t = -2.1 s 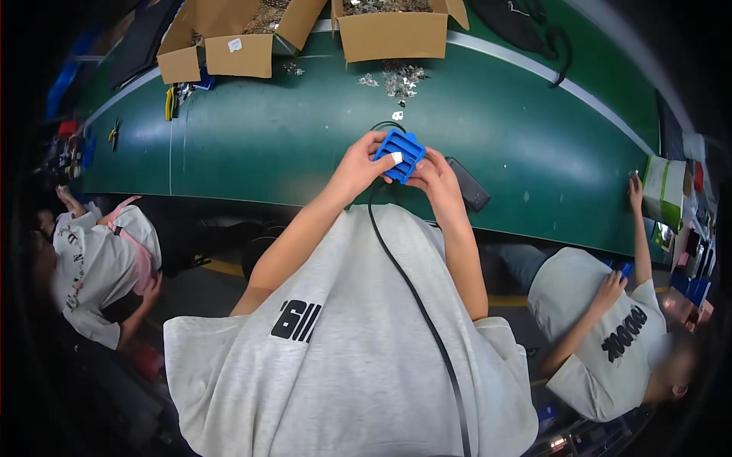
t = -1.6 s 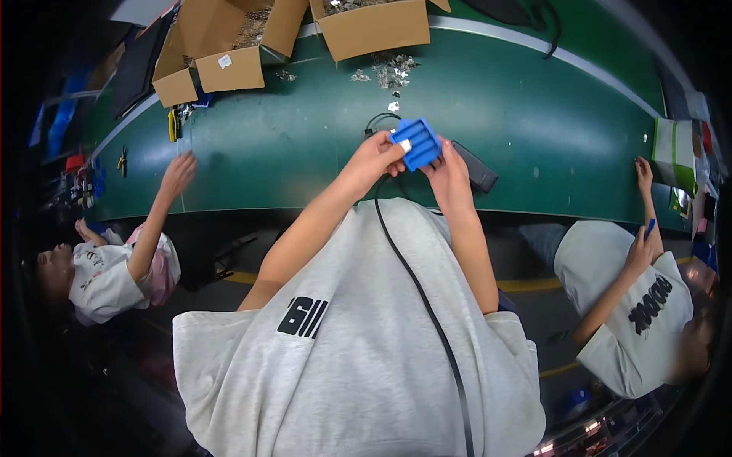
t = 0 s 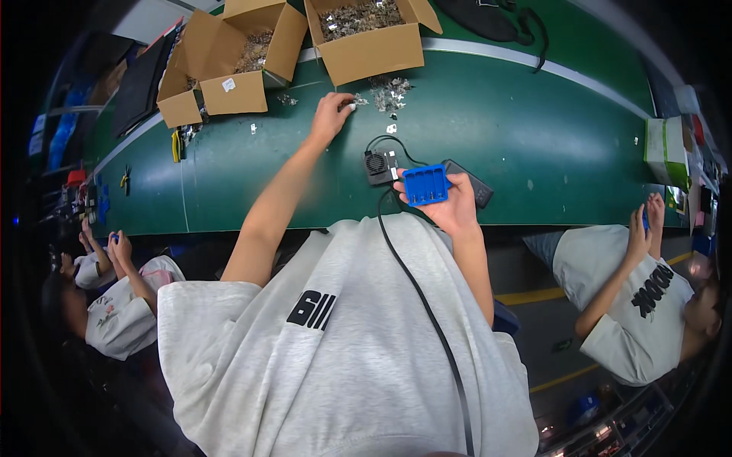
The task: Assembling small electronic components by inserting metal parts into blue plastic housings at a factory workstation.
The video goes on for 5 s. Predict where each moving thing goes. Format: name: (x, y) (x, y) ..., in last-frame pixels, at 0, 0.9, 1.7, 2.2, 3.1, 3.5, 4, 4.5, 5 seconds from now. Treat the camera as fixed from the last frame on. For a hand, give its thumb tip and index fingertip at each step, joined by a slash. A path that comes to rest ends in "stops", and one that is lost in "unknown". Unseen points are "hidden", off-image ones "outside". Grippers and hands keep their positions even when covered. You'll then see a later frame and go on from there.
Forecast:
blue plastic battery housing: (426, 185) (422, 169) (406, 149) (390, 149) (439, 176) (447, 180) (447, 183) (431, 185) (428, 192)
small metal contact plate: (356, 102) hidden hidden hidden (444, 158) (460, 170) (460, 172) hidden hidden
left hand: (348, 102)/(348, 94) (365, 118)/(364, 117) (383, 144)/(387, 136) (360, 139)/(363, 140) (437, 157)/(448, 150) (447, 166)/(460, 159) (448, 169)/(460, 160) (430, 162)/(440, 155) (255, 138)/(255, 135)
right hand: (450, 173)/(419, 166) (437, 160)/(418, 153) (403, 145)/(399, 137) (395, 136)/(384, 135) (468, 163)/(434, 152) (471, 169)/(439, 160) (471, 174)/(441, 163) (463, 173)/(432, 174) (452, 178)/(424, 175)

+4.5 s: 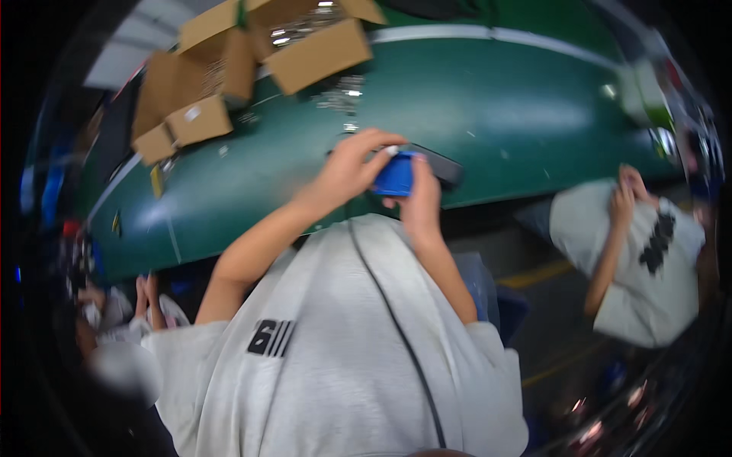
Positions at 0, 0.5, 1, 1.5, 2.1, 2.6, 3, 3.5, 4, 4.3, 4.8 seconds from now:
blue plastic battery housing: (393, 175) (397, 183) (378, 193) (339, 186) (355, 189) (341, 193) (341, 193) (347, 204) (344, 194) (350, 196) (352, 197)
small metal contact plate: (223, 150) (223, 150) (228, 149) (302, 166) (286, 160) (286, 170) (293, 174) hidden hidden hidden hidden
left hand: (386, 151)/(395, 142) (228, 162)/(229, 159) (230, 156)/(229, 155) (298, 168)/(306, 163) (297, 167)/(303, 163) (299, 173)/(302, 164) (305, 177)/(307, 167) (317, 185)/(319, 169) (274, 135)/(274, 125) (264, 123)/(262, 113) (262, 121)/(262, 117)
right hand: (424, 157)/(393, 164) (411, 163)/(385, 167) (393, 175)/(369, 171) (347, 160)/(335, 164) (346, 170)/(330, 172) (331, 173)/(319, 176) (333, 173)/(320, 175) (328, 184)/(333, 188) (333, 174)/(325, 182) (339, 180)/(330, 183) (339, 184)/(332, 182)

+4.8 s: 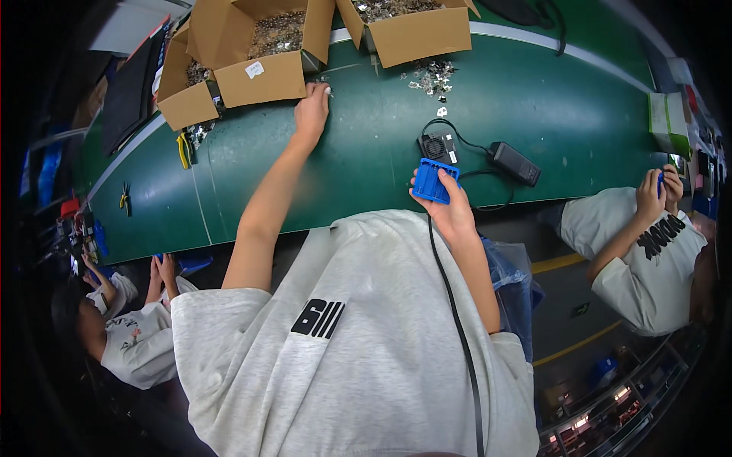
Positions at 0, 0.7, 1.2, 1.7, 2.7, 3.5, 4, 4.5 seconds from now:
blue plastic battery housing: (436, 182) (437, 180) (434, 182) (428, 184) (437, 210) (220, 138) (217, 147) (174, 210)
small metal spring contact: (324, 83) (411, 169) (413, 161) (416, 167) hidden hidden hidden hidden
left hand: (329, 91)/(327, 87) (409, 166)/(413, 167) (403, 163)/(405, 155) (409, 167)/(412, 160) (423, 202)/(432, 187) (247, 161)/(246, 159) (229, 151)/(220, 149) (217, 188)/(207, 190)
right hand: (443, 170)/(428, 166) (446, 170)/(433, 164) (443, 171)/(427, 167) (433, 175)/(423, 173) (418, 215)/(435, 193) (467, 169)/(451, 164) (459, 175)/(453, 169) (500, 185)/(503, 178)

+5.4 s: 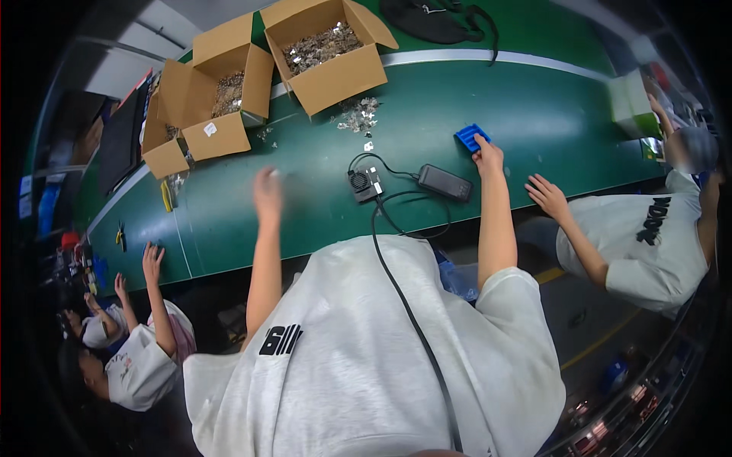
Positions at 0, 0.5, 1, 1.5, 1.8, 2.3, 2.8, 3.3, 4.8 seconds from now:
blue plastic battery housing: (472, 138) (507, 160) (471, 139) (462, 145) (455, 146) (448, 145) (459, 147) (475, 158) (474, 178)
small metal contact plate: hidden (341, 125) (342, 126) (342, 128) (341, 124) (395, 165) (383, 145) (432, 163) (434, 170)
left hand: (273, 175)/(270, 167) (335, 130)/(334, 123) (331, 125)/(329, 122) (338, 130)/(337, 124) (341, 129)/(341, 126) (393, 164)/(398, 157) (384, 151)/(389, 147) (421, 161)/(426, 155) (424, 168)/(429, 162)
right hand: (476, 133)/(477, 140) (508, 172)/(500, 166) (462, 169)/(452, 165) (450, 176)/(440, 172) (438, 170)/(426, 168) (429, 162)/(415, 160) (432, 165)/(416, 162) (431, 169)/(414, 165) (434, 174)/(415, 174)

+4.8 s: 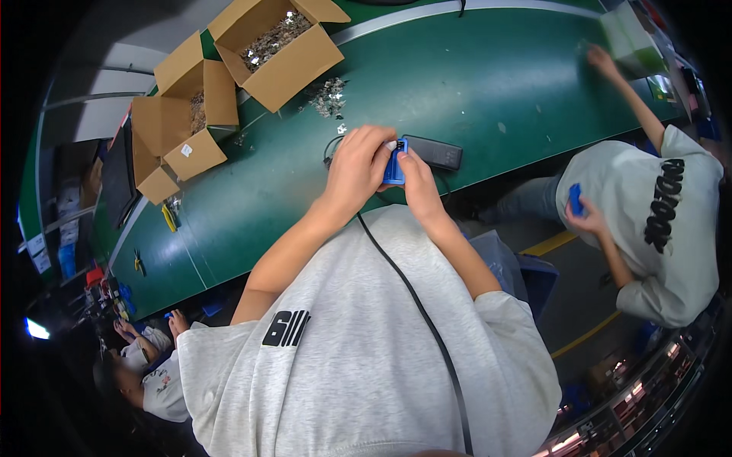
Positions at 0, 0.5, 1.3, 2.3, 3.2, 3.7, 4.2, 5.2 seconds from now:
blue plastic battery housing: (395, 162) (388, 169) (392, 165) (386, 171) (371, 171) (376, 174) (370, 169) (374, 167)
small metal spring contact: hidden hidden hidden (334, 235) (349, 179) hidden hidden (357, 147)
left hand: (389, 146)/(393, 137) (387, 155)/(391, 143) (252, 151)/(250, 149) (333, 241)/(322, 225) (345, 188)/(343, 176) (352, 189)/(353, 178) (345, 186)/(344, 180) (351, 152)/(353, 144)
right hand: (403, 149)/(385, 153) (404, 150)/(392, 156) (406, 144)/(393, 153) (396, 147)/(384, 159) (376, 155)/(362, 162) (388, 159)/(372, 161) (381, 156)/(368, 156) (384, 155)/(368, 155)

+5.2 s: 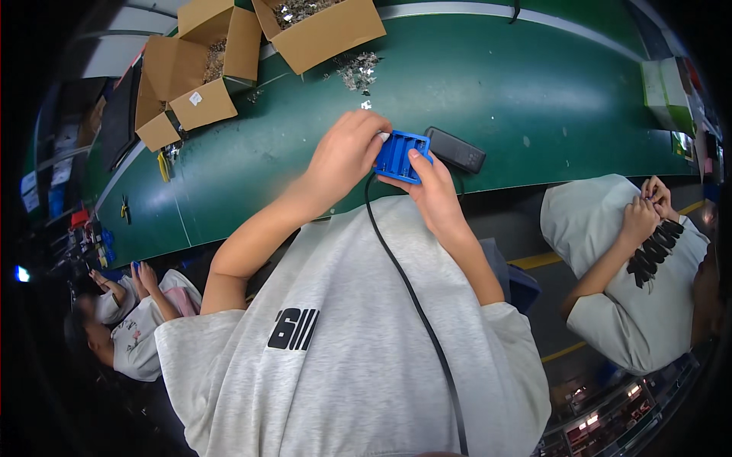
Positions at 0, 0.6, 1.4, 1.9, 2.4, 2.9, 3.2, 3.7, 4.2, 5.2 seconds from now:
blue plastic battery housing: (401, 157) (423, 170) (436, 196) (432, 206) (432, 198) (428, 193) (422, 201) (423, 182) (367, 162) (290, 192)
small metal spring contact: (389, 133) hidden hidden hidden (408, 179) (407, 173) (401, 174) hidden hidden hidden
left hand: (382, 137)/(385, 128) (402, 154)/(411, 143) (407, 187)/(435, 149) (403, 203)/(441, 173) (377, 174)/(404, 150) (405, 174)/(411, 168) (404, 175)/(417, 155) (403, 159)/(410, 149) (240, 168)/(242, 163) (181, 161)/(183, 163)
right hand: (417, 147)/(397, 143) (410, 176)/(422, 151) (417, 197)/(442, 177) (408, 203)/(439, 186) (417, 198)/(442, 181) (412, 191)/(440, 176) (402, 199)/(429, 183) (404, 189)/(420, 162) (385, 141)/(359, 142) (292, 176)/(286, 171)

